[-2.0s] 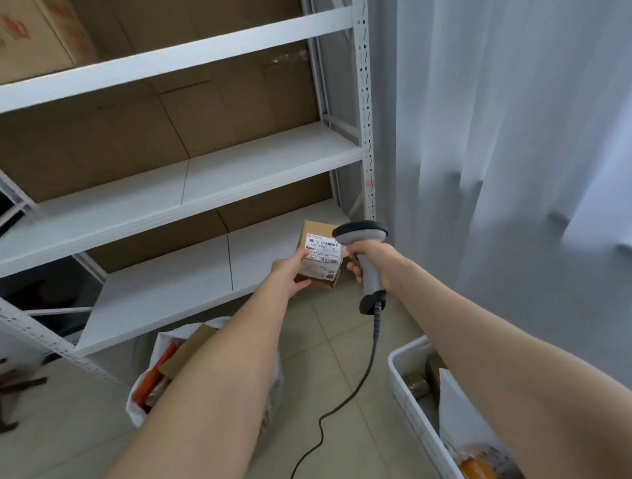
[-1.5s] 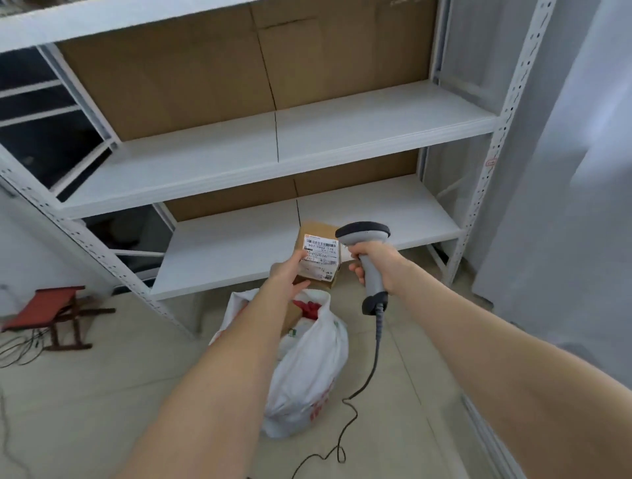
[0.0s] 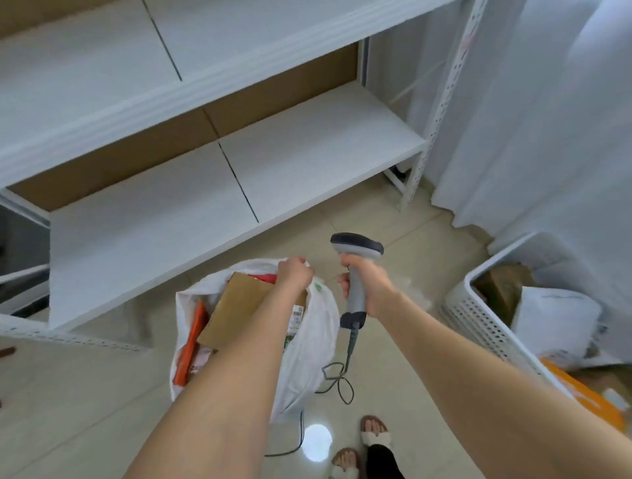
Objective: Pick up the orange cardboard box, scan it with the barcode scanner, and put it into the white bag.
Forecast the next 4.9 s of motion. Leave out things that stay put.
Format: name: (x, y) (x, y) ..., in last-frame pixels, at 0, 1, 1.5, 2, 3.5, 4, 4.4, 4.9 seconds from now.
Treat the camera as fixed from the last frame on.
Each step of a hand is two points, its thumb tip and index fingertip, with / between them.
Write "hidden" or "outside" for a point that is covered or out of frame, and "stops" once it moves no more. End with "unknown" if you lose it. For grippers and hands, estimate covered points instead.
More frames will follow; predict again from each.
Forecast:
grey corded barcode scanner: (357, 269) outside outside (631, 408) outside outside outside outside
orange cardboard box: (585, 395) (585, 395) (585, 395) (601, 401) outside outside outside outside
left hand: (307, 269)/(303, 260) outside outside (606, 394)/(578, 390) (623, 350)/(605, 362) outside outside outside
right hand: (340, 263)/(342, 269) outside outside (620, 393)/(618, 406) outside outside outside outside

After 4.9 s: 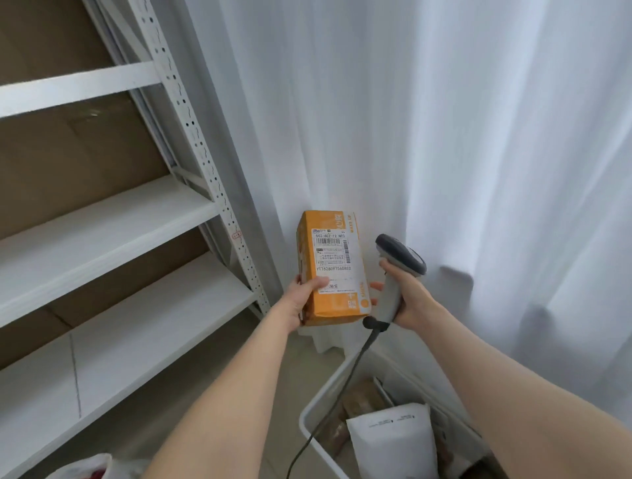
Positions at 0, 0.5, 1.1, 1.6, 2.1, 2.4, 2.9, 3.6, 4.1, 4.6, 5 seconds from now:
grey corded barcode scanner: (394, 277) (352, 257) (327, 266) (280, 287) (105, 412) outside outside outside outside outside outside
orange cardboard box: (332, 267) (289, 255) (264, 276) (194, 310) outside outside outside outside outside outside outside
white woven bag: (94, 468) (94, 468) (94, 468) (94, 468) (94, 468) (94, 468) (94, 468) (94, 468) (94, 468) (94, 468) outside
left hand: (331, 281)/(319, 279) (299, 263)/(276, 256) (280, 278)/(259, 273) (222, 299)/(211, 302) outside outside outside outside outside outside outside
right hand: (375, 263)/(374, 269) (330, 247)/(336, 251) (308, 264)/(312, 268) (256, 280)/(266, 284) (58, 419)/(89, 415) outside outside outside outside outside outside

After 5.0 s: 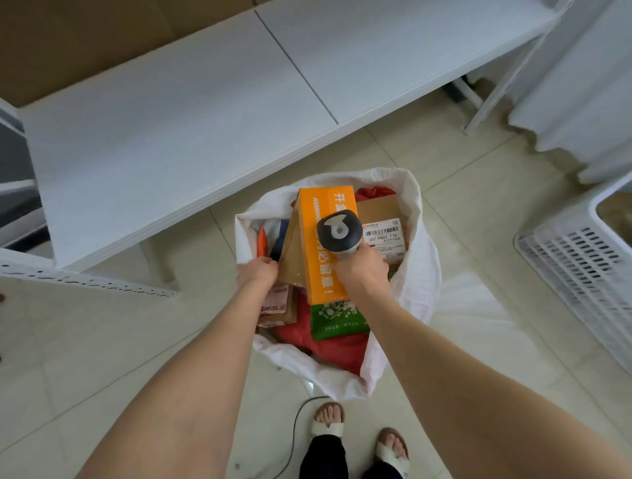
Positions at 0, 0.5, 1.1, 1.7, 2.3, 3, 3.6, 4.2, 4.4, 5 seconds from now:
grey corded barcode scanner: (341, 237) (336, 255) (420, 255) (592, 184) (540, 224) (504, 219) (460, 233) (386, 206) (385, 206) (436, 201)
orange cardboard box: (325, 244) (515, 293) stops
white woven bag: (338, 279) (352, 285) (354, 294) (356, 259) (362, 273) (357, 273) (362, 282) (311, 273) (295, 278) (313, 262)
left hand: (274, 262)/(268, 262) (265, 231)/(259, 222) (288, 245)/(280, 251) (251, 130)/(257, 155) (280, 179)/(276, 186) (258, 173)/(260, 177) (305, 231)/(283, 224) (256, 235)/(248, 232) (255, 229)/(247, 223) (266, 208)/(257, 188)
right hand: (338, 255)/(346, 249) (342, 277)/(343, 263) (404, 266)/(408, 267) (561, 181)/(566, 193) (513, 240)/(516, 250) (485, 236)/(483, 239) (449, 250)/(449, 251) (368, 221)/(373, 211) (362, 215)/(366, 216) (420, 220)/(428, 210)

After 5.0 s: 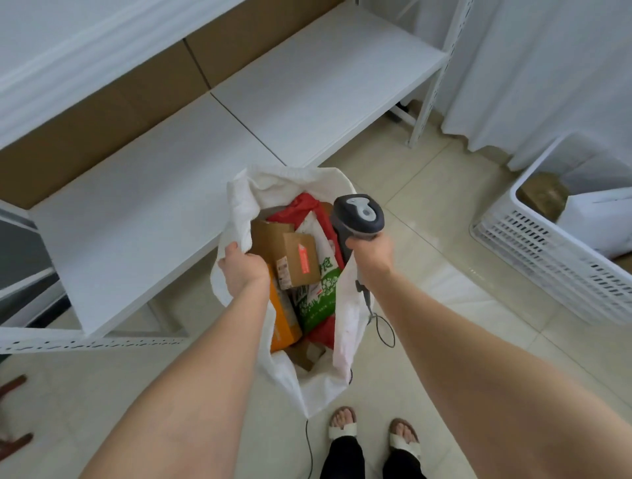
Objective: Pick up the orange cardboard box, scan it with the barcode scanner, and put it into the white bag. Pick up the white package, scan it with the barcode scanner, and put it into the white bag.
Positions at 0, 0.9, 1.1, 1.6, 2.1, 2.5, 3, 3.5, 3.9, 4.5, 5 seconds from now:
grey corded barcode scanner: (358, 229) (383, 273) (398, 261) (558, 215) outside outside outside outside outside outside outside
white padded mailer package: (598, 219) (598, 219) (598, 219) (598, 219) (598, 219) (598, 219) (598, 219) (603, 214) (585, 227) outside outside
white woven bag: (296, 286) (329, 303) (331, 306) (243, 265) stops
left hand: (243, 257)/(234, 243) (284, 265)/(270, 246) (316, 263)/(309, 251) (447, 191)/(441, 178) outside outside outside (622, 195)/(600, 180) (601, 214)/(588, 203) outside outside
right hand: (352, 244)/(354, 237) (374, 287)/(378, 282) (388, 280)/(388, 272) (531, 230)/(543, 226) outside outside outside outside outside outside outside

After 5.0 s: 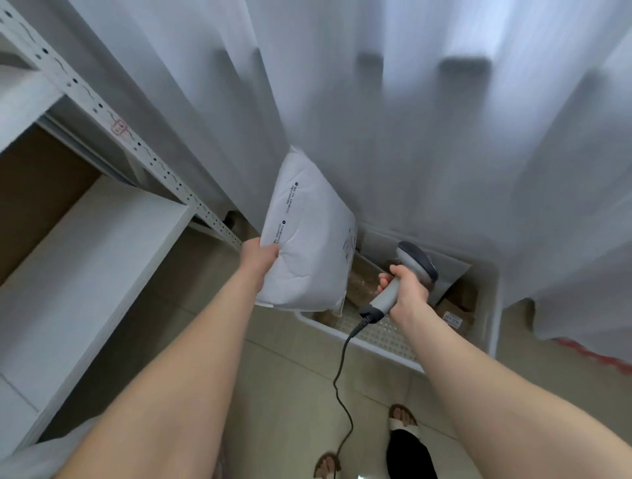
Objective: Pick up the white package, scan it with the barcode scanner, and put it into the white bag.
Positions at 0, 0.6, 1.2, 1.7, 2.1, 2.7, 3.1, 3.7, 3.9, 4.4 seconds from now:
grey corded barcode scanner: (401, 281) (341, 298) (374, 246) (336, 196) (319, 172) (290, 222) (183, 236) (166, 237) (158, 230) (142, 218)
white padded mailer package: (309, 237) (217, 238) (227, 223) (228, 261) (194, 266) (136, 219) (146, 218) (145, 221) (147, 219) (143, 223)
left hand: (274, 253)/(282, 248) (183, 271)/(174, 269) (182, 276)/(193, 293) (118, 209)/(78, 213) (67, 194)/(88, 214) (46, 187)/(42, 193) (63, 195)/(70, 208) (50, 191)/(68, 214) (47, 193)/(70, 218) (34, 193)/(69, 220)
right hand: (386, 270)/(386, 275) (321, 279)/(329, 290) (307, 245)/(338, 247) (272, 222)/(296, 203) (271, 212)/(281, 186) (259, 225)/(265, 216) (143, 238)/(155, 231) (131, 241)/(134, 240) (119, 238)/(125, 235) (101, 224)/(109, 226)

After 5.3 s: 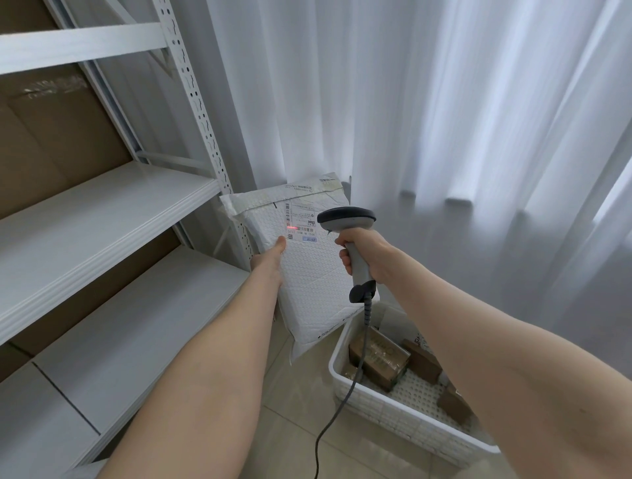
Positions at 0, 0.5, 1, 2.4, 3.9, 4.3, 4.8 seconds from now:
grey corded barcode scanner: (354, 243) (341, 273) (237, 384) outside outside outside outside
white padded mailer package: (304, 259) (275, 286) (129, 432) outside outside outside outside
left hand: (287, 235)/(274, 253) (259, 257)/(245, 269) (105, 374)/(77, 388) outside outside outside outside
right hand: (338, 245)/(342, 245) (322, 271)/(326, 271) (213, 386)/(217, 387) outside outside outside outside

